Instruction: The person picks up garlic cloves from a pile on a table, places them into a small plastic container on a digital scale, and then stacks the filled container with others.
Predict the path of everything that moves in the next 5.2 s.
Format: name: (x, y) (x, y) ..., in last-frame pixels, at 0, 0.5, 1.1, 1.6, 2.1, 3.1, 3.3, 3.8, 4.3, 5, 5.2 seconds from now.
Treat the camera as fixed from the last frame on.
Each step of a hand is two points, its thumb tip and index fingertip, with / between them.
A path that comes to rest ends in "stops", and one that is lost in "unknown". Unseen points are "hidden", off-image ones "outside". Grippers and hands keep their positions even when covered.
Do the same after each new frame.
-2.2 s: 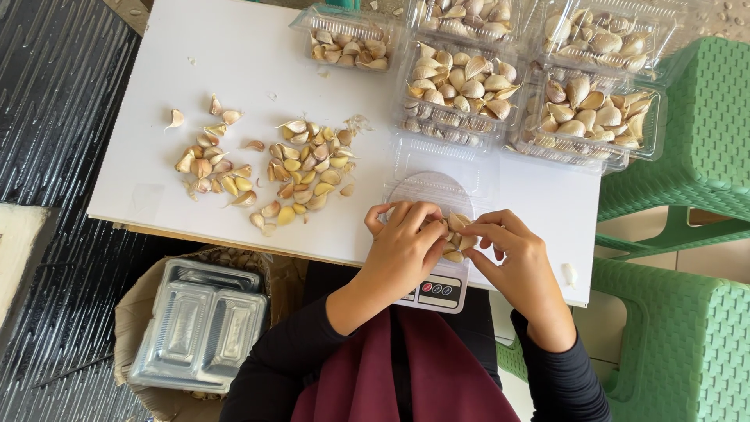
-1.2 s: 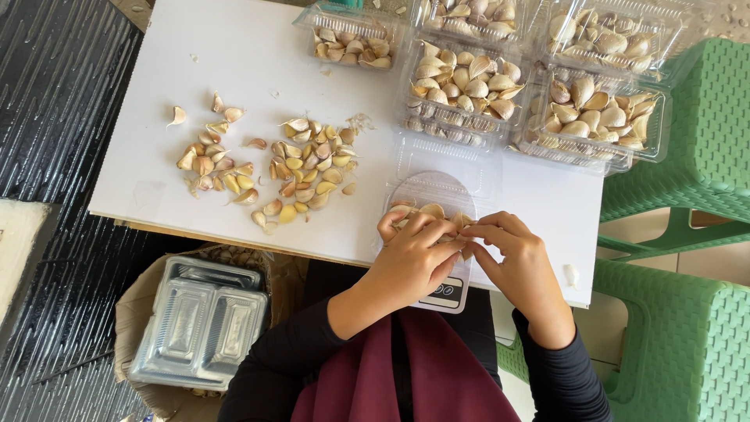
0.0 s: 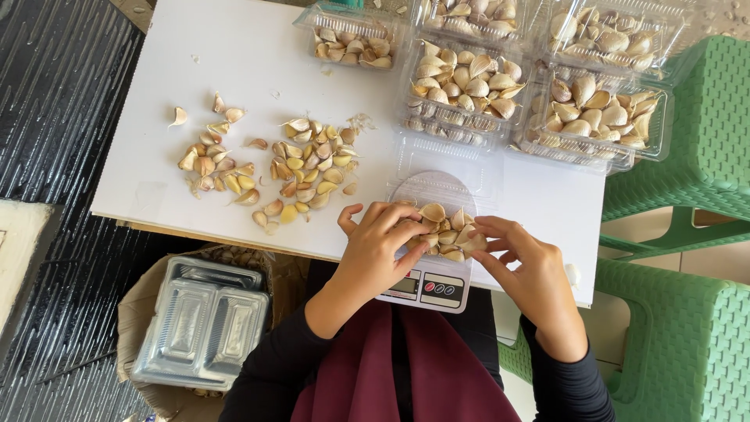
left hand: (425, 241)/(426, 234) (424, 240)/(424, 235) (395, 224)/(401, 212) (385, 225)/(392, 216) (371, 226)/(375, 215) (222, 182)/(230, 159) (219, 182)/(229, 161) (214, 184)/(225, 166) (218, 182)/(227, 166) (273, 191)/(267, 173) (273, 192)/(268, 174)
right hand: (476, 249)/(477, 226) (455, 253)/(453, 234) (455, 253)/(450, 246) (449, 254)/(444, 248) (438, 252)/(433, 243) (289, 194)/(269, 178) (292, 190)/(273, 177) (289, 179)/(280, 174) (291, 177)/(274, 167) (280, 148)/(271, 134) (266, 148)/(271, 135)

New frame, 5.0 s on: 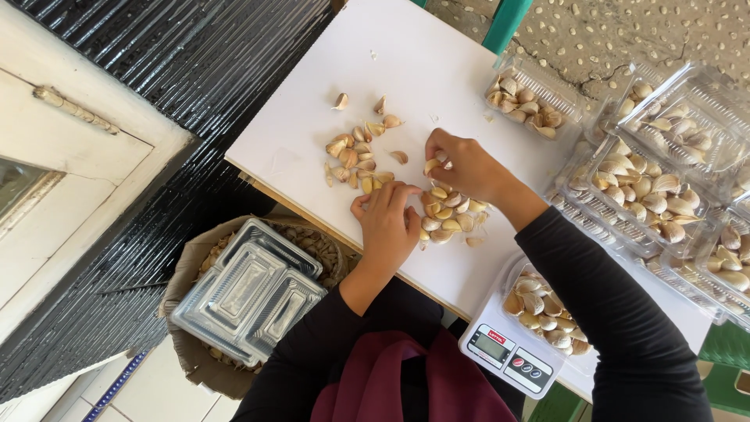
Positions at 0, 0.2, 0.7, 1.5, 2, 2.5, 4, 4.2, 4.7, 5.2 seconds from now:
handful of garlic cloves: (438, 163) (444, 165) hidden hidden hidden (534, 251) (608, 350) (609, 352) (603, 331) (586, 329)
pinkish garlic clove: hidden hidden hidden hidden hidden (420, 221) (533, 306) (537, 315) (536, 309) hidden
left hand: (410, 210)/(417, 193) (407, 210)/(415, 193) (393, 210)/(406, 194) (389, 213)/(404, 197) (391, 213)/(406, 200) (413, 217)/(426, 214) (537, 306)/(539, 305) (550, 320)/(548, 318) (525, 310)/(537, 308) (568, 338)/(581, 333)
right hand: (432, 173)/(430, 157) (431, 172)/(436, 161) (424, 201)/(426, 184) (409, 194)/(409, 191) (406, 214)/(410, 209) (537, 251)/(521, 251) (591, 343)/(582, 326) (591, 343)/(581, 327) (606, 340)/(589, 305) (568, 345)/(568, 312)

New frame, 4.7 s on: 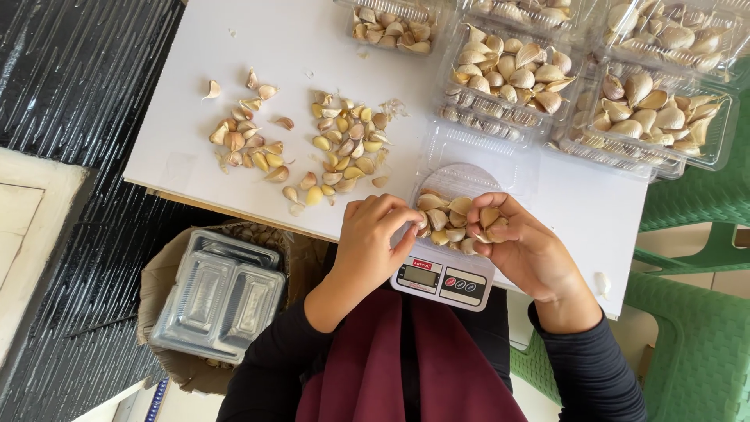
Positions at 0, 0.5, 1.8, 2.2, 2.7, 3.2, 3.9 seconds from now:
handful of garlic cloves: (490, 223) (473, 227) (489, 225) (489, 226) stops
left hand: (413, 227)/(418, 222) (439, 239)/(446, 229) (422, 237)/(423, 231) (424, 240)/(423, 238) (420, 238)/(426, 244) (428, 239)/(434, 249) (437, 244)/(446, 242)
right hand: (492, 231)/(474, 202) (460, 247)/(451, 216) (480, 234)/(467, 216) (481, 235)/(468, 217) (485, 236)/(472, 216) stops

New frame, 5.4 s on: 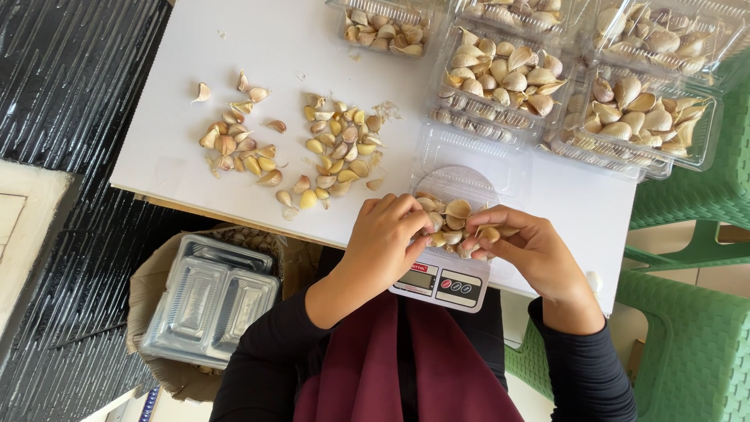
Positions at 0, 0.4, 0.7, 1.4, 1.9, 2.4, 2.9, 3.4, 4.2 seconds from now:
left hand: (425, 239)/(426, 233) (455, 252)/(461, 236) (457, 251)/(457, 237) (444, 252)/(441, 248) (429, 257)/(425, 246) (426, 256)/(422, 248) (431, 244)/(431, 242) (429, 242)/(432, 239) (435, 248)/(433, 239)
right hand: (481, 244)/(469, 226) (468, 249)/(455, 236) (464, 250)/(456, 242) (454, 256)/(453, 248) (455, 256)/(458, 253) (455, 253)/(457, 250) (458, 253)/(462, 251) (452, 254)/(459, 252) (454, 249)/(456, 245)

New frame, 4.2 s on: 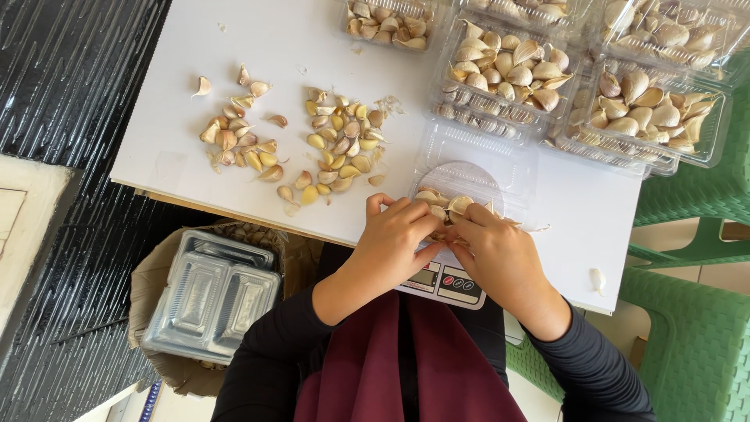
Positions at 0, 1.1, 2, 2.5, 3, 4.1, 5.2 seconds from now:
handful of garlic cloves: hidden (532, 230) (505, 222) (466, 206) (473, 207) hidden hidden
left hand: (438, 243)/(437, 235) (420, 213)/(437, 212) (435, 224)/(437, 222) (429, 218)/(429, 219) (426, 217)/(430, 216) (402, 207)/(411, 188) (415, 191)/(412, 170)
right hand: (458, 245)/(459, 241) (521, 239)/(510, 223) (485, 225)/(488, 211) (444, 205)/(448, 195) (454, 205)/(459, 202) (439, 207)/(433, 199) (528, 201)/(536, 179)

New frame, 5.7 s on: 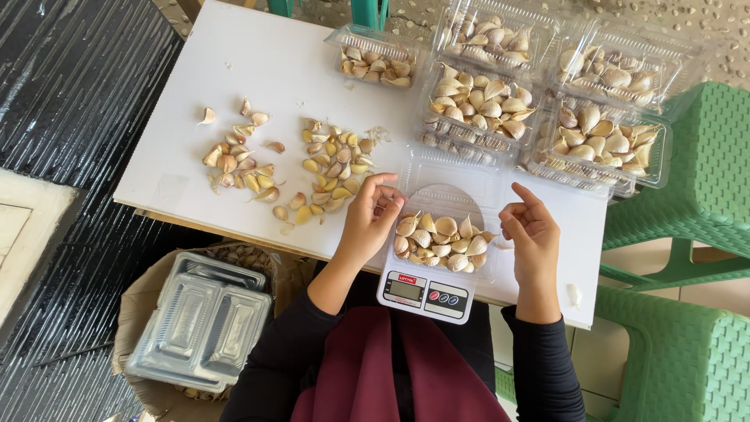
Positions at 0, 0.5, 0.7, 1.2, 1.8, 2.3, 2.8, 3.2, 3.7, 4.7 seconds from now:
clear plastic clamshell container: (442, 238) (442, 238) (443, 241) (444, 244) (445, 248) (430, 228) (384, 8) (370, 3) (369, 31) (362, 35)
left hand: (398, 202)/(394, 178) (405, 207)/(397, 170) (408, 206)/(406, 175) (394, 198)/(408, 199) (395, 238)/(393, 237) (376, 226)/(376, 232) outside/(317, 12) outside (324, 18)/(327, 28) (322, 21)/(328, 32)
right hand: (505, 215)/(515, 188) (509, 219)/(519, 191) (508, 225)/(514, 199) (529, 246)/(513, 232) (482, 273)/(499, 250) (480, 250)/(487, 242) (431, 15)/outside (395, 27)/outside (378, 37)/(403, 14) (392, 65)/(392, 32)

